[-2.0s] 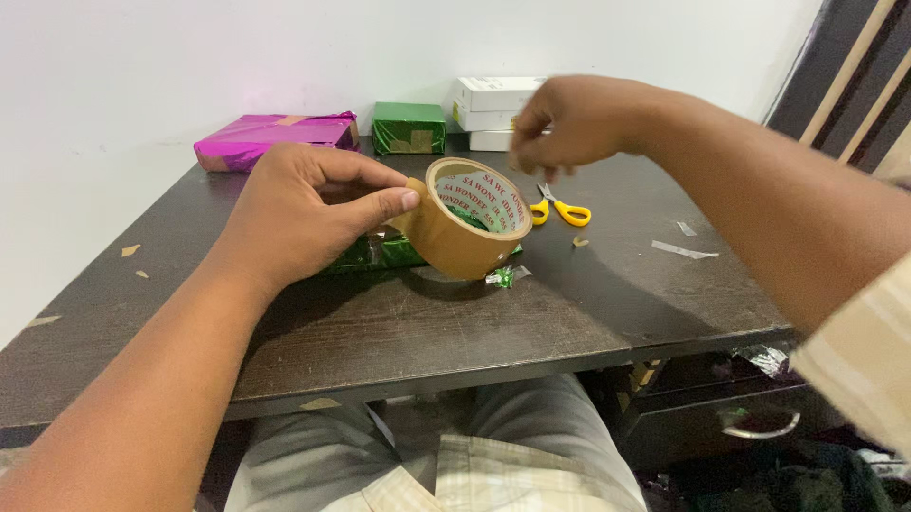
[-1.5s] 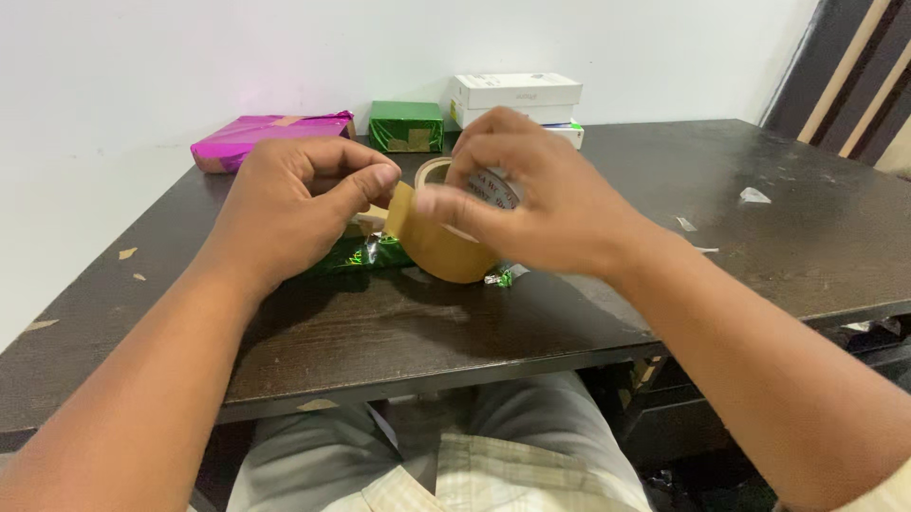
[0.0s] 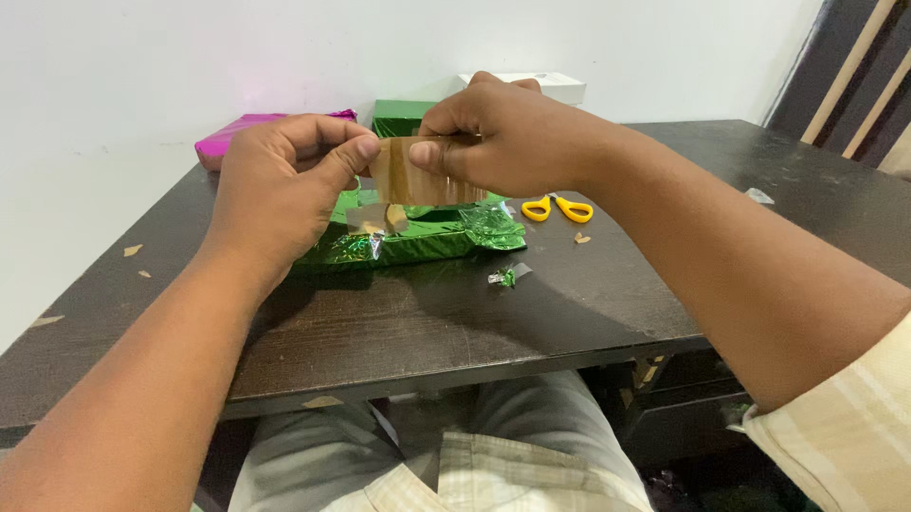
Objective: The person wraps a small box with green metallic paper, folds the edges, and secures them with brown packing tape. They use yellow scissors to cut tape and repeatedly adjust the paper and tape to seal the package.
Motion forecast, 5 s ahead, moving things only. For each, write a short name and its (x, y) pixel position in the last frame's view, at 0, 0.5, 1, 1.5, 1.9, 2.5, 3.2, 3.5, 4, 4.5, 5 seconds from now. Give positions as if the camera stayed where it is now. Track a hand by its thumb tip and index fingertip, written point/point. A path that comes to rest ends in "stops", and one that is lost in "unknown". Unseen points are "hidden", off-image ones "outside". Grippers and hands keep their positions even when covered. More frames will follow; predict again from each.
brown packing tape roll: (433, 171) (436, 159) (431, 154) (430, 150) (465, 148) (568, 133) (592, 164) stops
long box in green metallic paper: (399, 230) (399, 230) (399, 230) (399, 230) (399, 230) (399, 230) (399, 230) (399, 230) (399, 230) (353, 240) (394, 225)
piece of brown tape: hidden (383, 148) (372, 143) (366, 134) (348, 118) (347, 111) (351, 111) (353, 116) (395, 85) (371, 134) (445, 107)
left hand: (373, 143)/(377, 143) (362, 132)/(365, 137) (351, 128)/(360, 138) (345, 122)/(352, 128) (322, 102)/(334, 108) (315, 92)/(330, 102) (313, 95)/(330, 96) (319, 96)/(340, 102) (281, 78)/(282, 68) (313, 200)/(292, 213) (359, 218)/(323, 201)
right hand: (416, 155)/(435, 159) (417, 134)/(440, 163) (413, 127)/(432, 158) (423, 116)/(436, 147) (459, 104)/(462, 136) (584, 116)/(569, 128) (418, 127)/(428, 104) (367, 132)/(370, 122) (409, 207)/(417, 95) (397, 270)/(393, 133) (477, 187)/(464, 110)

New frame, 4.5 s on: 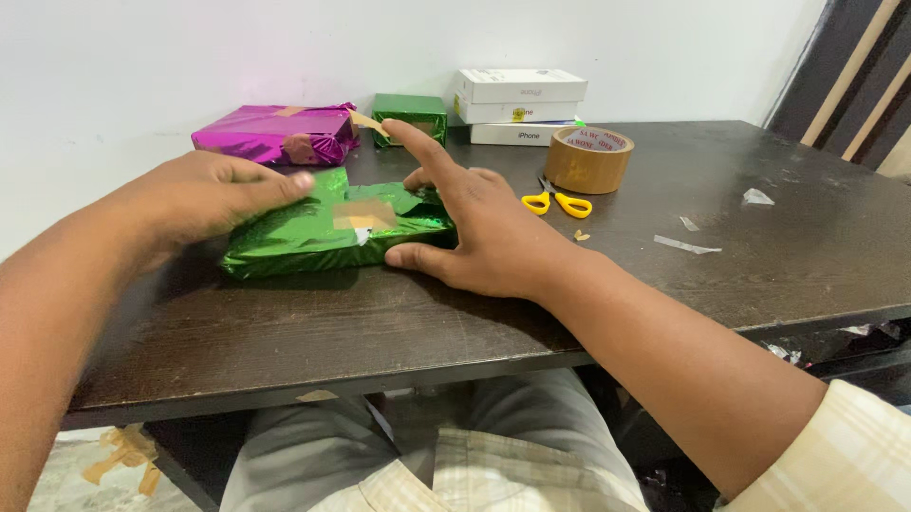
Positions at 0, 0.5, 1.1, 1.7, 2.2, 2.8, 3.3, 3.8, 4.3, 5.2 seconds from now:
long box in green metallic paper: (349, 230) (391, 216) (393, 217) (397, 215) (402, 226) (382, 202) (382, 197) (373, 188) (365, 188) (352, 190)
piece of brown tape: (369, 122) (445, 98) (404, 115) (445, 87) (411, 88) (402, 117) (389, 116) (387, 116) (387, 119) (426, 95)
left hand: (310, 190)/(288, 203) (355, 209)/(320, 191) (347, 210)/(333, 218) (334, 212)/(331, 216) (367, 251)/(367, 171) (379, 240)/(375, 196) (379, 239)/(372, 197) (384, 227)/(367, 195) (396, 222)/(354, 191) (397, 192)/(324, 146)
right hand: (393, 261)/(392, 122) (476, 179)/(463, 101) (402, 225)/(426, 111) (402, 223)/(455, 93) (455, 222)/(431, 96) (398, 217)/(409, 111) (407, 229)/(404, 115) (415, 216)/(398, 112) (406, 215)/(403, 117) (433, 131)/(443, 98)

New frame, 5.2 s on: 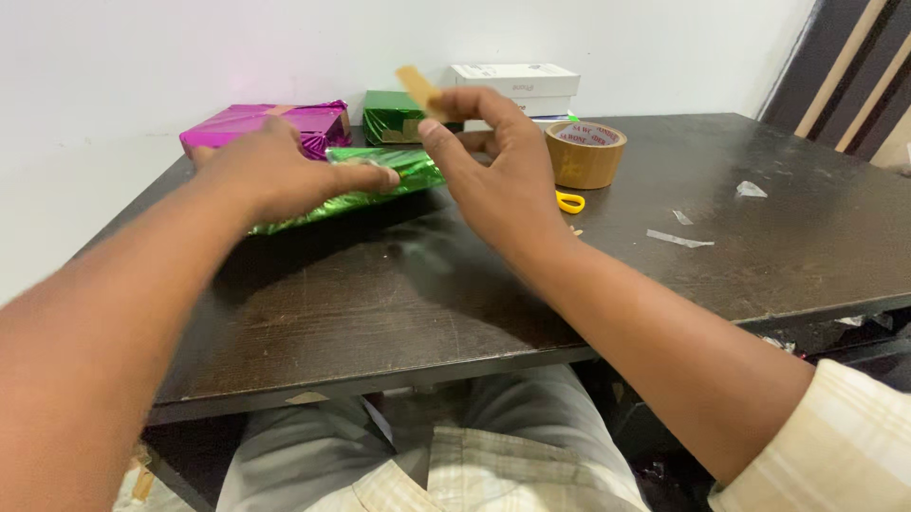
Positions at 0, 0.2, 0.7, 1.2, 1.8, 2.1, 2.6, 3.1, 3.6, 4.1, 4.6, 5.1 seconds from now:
long box in green metallic paper: (346, 188) (316, 189) (321, 191) (320, 188) (322, 196) stops
piece of brown tape: (420, 91) (407, 117) (414, 143) (405, 149) (402, 157) (398, 154) (396, 154) (397, 155) (396, 155) (399, 164) (398, 167) (395, 160)
left hand: (391, 190)/(317, 143) (382, 172)/(348, 149) (388, 178)/(346, 146) (385, 177)/(348, 141) (387, 185)/(352, 142) (387, 181)/(355, 141) (385, 181)/(351, 138) (385, 185)/(352, 136) (384, 183)/(356, 145) (387, 180)/(346, 145) (385, 180)/(341, 141) (382, 185)/(344, 149)
right hand: (427, 127)/(437, 95) (423, 132)/(419, 145) (426, 149)/(420, 165) (420, 158)/(414, 171) (408, 161)/(409, 173) (400, 152)/(406, 173) (395, 149)/(405, 177) (407, 163)/(409, 178) (399, 158)/(405, 176) (432, 182)/(416, 196) (397, 136)/(401, 183) (395, 159)/(400, 192)

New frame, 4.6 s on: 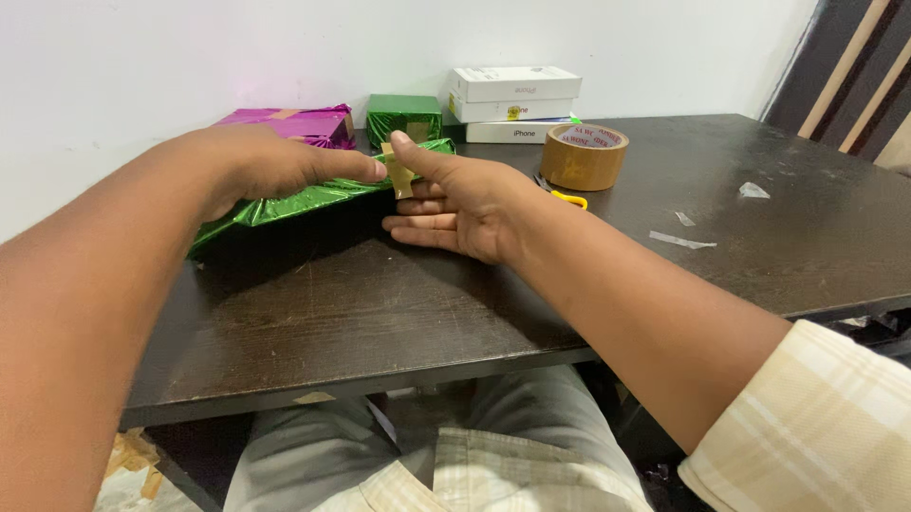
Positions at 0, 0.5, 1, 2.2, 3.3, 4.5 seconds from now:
long box in green metallic paper: (319, 198) (318, 200) (319, 195) (315, 200) (295, 194) (285, 204)
piece of brown tape: (399, 171) (396, 164) (399, 169) (400, 180) (377, 136) (379, 135)
left hand: (386, 184)/(342, 146) (383, 188)/(346, 153) (387, 186)/(338, 148) (384, 192)/(353, 161) (351, 154)/(324, 120) (332, 172)/(294, 134)
right hand: (398, 140)/(402, 186) (396, 163)/(401, 196) (435, 168)/(441, 166) (424, 194)/(381, 158) (392, 137)/(397, 199) (388, 162)/(416, 201)

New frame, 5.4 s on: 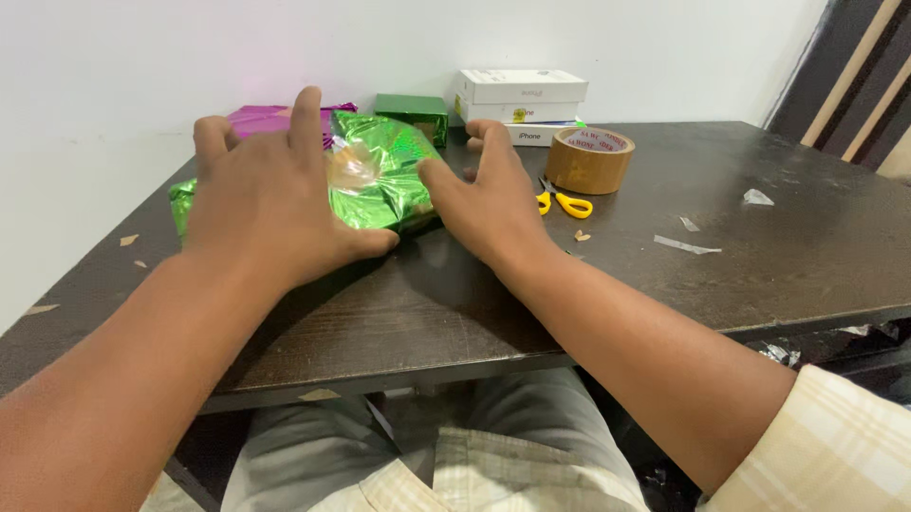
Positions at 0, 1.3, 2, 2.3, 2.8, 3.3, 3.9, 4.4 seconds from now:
long box in green metallic paper: (349, 178) (344, 167) (344, 199) stops
left hand: (386, 251)/(296, 89) (333, 189)/(320, 133) (362, 231)/(370, 170) (385, 250)/(378, 174) (370, 218)/(367, 200) (361, 212)/(362, 199) (356, 213)/(358, 202) (349, 209)/(343, 191)
right hand: (431, 166)/(480, 121) (419, 208)/(434, 149) (445, 224)/(440, 162) (438, 225)/(436, 166) (433, 222)/(437, 173) (411, 232)/(426, 183) (408, 228)/(427, 194) (411, 221)/(429, 195)

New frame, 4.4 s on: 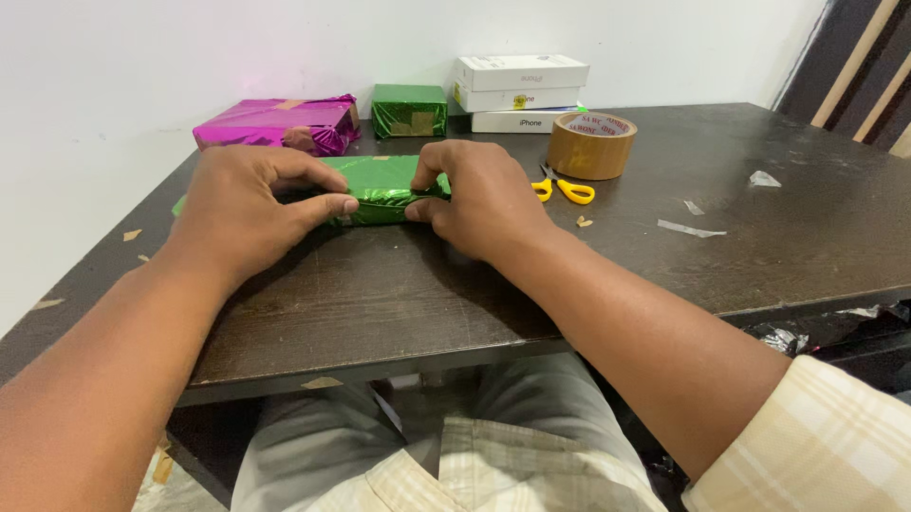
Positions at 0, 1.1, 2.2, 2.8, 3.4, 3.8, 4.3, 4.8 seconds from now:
brown packing tape roll: (591, 145) (592, 125) (424, 143) (404, 133) (402, 147) (404, 148) (406, 155) (409, 155)
long box in green metallic paper: (342, 189) (340, 174) (328, 181) (213, 193) stops
left hand: (346, 203)/(340, 185) (341, 185)/(327, 178) (324, 170)/(321, 158) (365, 136)/(355, 115) (352, 134)/(343, 137) (355, 130)/(344, 128) (368, 140)/(354, 137) (383, 152)/(364, 145)
right hand: (410, 214)/(427, 187) (608, 140)/(603, 117) (431, 157)/(438, 146) (423, 177)/(437, 155) (416, 184)/(429, 158) (413, 179)/(430, 159) (415, 183)/(432, 165) (421, 173)/(438, 164)

